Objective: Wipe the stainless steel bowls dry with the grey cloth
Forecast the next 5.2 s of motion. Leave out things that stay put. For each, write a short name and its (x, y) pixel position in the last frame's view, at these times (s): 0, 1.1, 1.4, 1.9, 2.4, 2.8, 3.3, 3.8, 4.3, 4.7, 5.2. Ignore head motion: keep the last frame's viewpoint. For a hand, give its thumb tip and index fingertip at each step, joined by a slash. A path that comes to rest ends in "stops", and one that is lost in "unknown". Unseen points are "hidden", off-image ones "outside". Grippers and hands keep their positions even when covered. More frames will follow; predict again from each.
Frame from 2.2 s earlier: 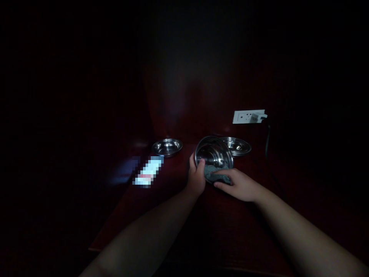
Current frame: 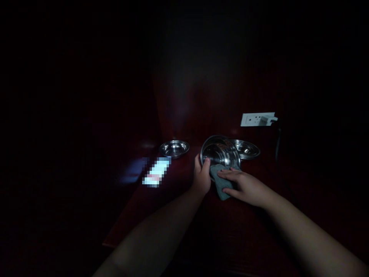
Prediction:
stainless steel bowl: (220, 158) (221, 157) (220, 156) (221, 157) (221, 156) (215, 156) (219, 157) (223, 159) (229, 161) (232, 162) (229, 163)
grey cloth: (221, 180) (222, 175) (221, 175) (223, 179) (223, 180) (218, 175) (228, 175) (226, 177) stops
left hand: (207, 158)/(205, 152) (216, 167)/(205, 150) (213, 166)/(203, 149) (212, 165)/(206, 150) (210, 163)/(206, 152) (203, 159)/(202, 153) (208, 160)/(204, 154) (210, 161)/(208, 155) (218, 163)/(217, 158) (219, 165)/(220, 161) (214, 163)/(215, 159)
right hand: (225, 191)/(216, 175) (223, 184)/(213, 173) (222, 185)/(214, 172) (223, 187)/(215, 175) (223, 188)/(215, 176) (222, 188)/(211, 168) (231, 183)/(224, 181) (228, 188)/(223, 185) (227, 191)/(224, 186) (225, 188)/(223, 185) (229, 187)/(224, 186)

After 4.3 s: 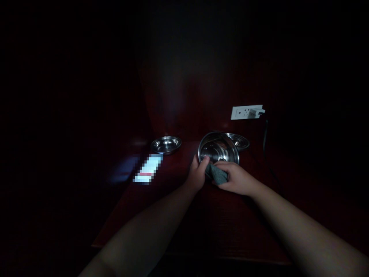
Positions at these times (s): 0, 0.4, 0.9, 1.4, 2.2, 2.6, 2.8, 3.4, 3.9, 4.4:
right hand: (217, 183)/(214, 179) (215, 181)/(213, 178) (219, 180)/(214, 179) (217, 182)/(205, 176) (221, 180)/(213, 181) (223, 179)/(216, 178) (223, 180)/(214, 177) (219, 182)/(214, 185) (222, 179)/(218, 182) (223, 177)/(217, 175)

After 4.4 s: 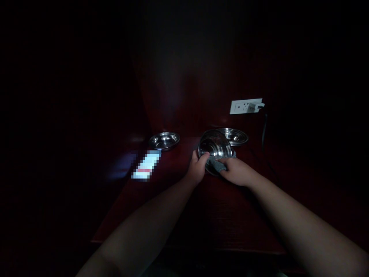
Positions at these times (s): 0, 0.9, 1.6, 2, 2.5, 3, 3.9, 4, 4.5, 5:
left hand: (207, 152)/(204, 150) (212, 156)/(205, 150) stops
right hand: (221, 171)/(215, 169) (221, 172)/(218, 174) (221, 172)/(218, 175) (221, 172)/(217, 174) (221, 173)/(217, 174) (221, 173)/(218, 174) (221, 175)/(216, 177) (220, 175)/(216, 177) (221, 171)/(219, 173) (219, 174)/(215, 176)

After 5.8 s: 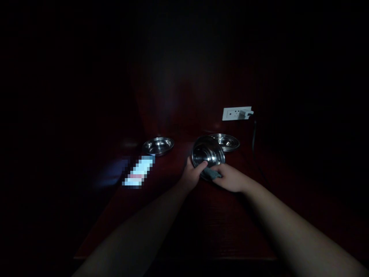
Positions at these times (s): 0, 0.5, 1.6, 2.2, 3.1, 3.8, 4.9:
left hand: (206, 162)/(199, 156) (204, 162)/(198, 157) (204, 162)/(199, 156) (204, 162)/(199, 155) (206, 161)/(200, 155) (198, 155)/(201, 157) (202, 159)/(203, 159)
right hand: (214, 179)/(211, 182) (213, 178)/(209, 181) (214, 178)/(211, 181) (217, 177)/(212, 179) (215, 177)/(213, 181) (211, 181)/(203, 182) (220, 175)/(213, 173)

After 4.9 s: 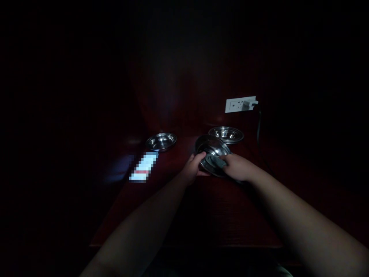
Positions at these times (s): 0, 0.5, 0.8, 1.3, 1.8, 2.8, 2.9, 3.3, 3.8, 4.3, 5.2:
grey cloth: (218, 161) (227, 141) (213, 159) (212, 156) (210, 159) (214, 150) (213, 151) (213, 153) (212, 163) (211, 158) (214, 151)
left hand: (205, 152)/(206, 153) (201, 148)/(206, 151) (208, 155)/(206, 151) (209, 157)/(204, 149) (202, 153)/(200, 147) (205, 164)/(207, 156) (204, 163)/(206, 155) (205, 162)/(205, 153) (202, 150)/(203, 150) (203, 150)/(209, 153) (205, 163)/(203, 149)
right hand: (223, 167)/(216, 166) (232, 147)/(226, 143) (221, 167)/(206, 156) (217, 165)/(207, 158) (221, 168)/(206, 164) (225, 161)/(212, 151) (226, 161)/(213, 152) (224, 166)/(209, 156) (219, 166)/(209, 167) (220, 171)/(201, 163) (224, 163)/(212, 155)

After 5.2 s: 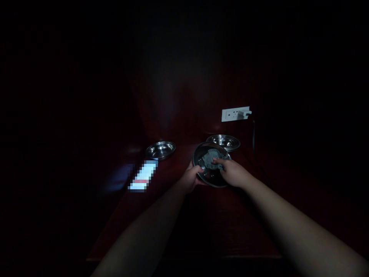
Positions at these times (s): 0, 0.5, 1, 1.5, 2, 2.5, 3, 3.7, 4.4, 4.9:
grey cloth: (212, 159) (212, 170) stops
right hand: (223, 171)/(211, 163) (220, 173)/(219, 178) (217, 175)/(210, 177) (215, 176)/(209, 177) stops

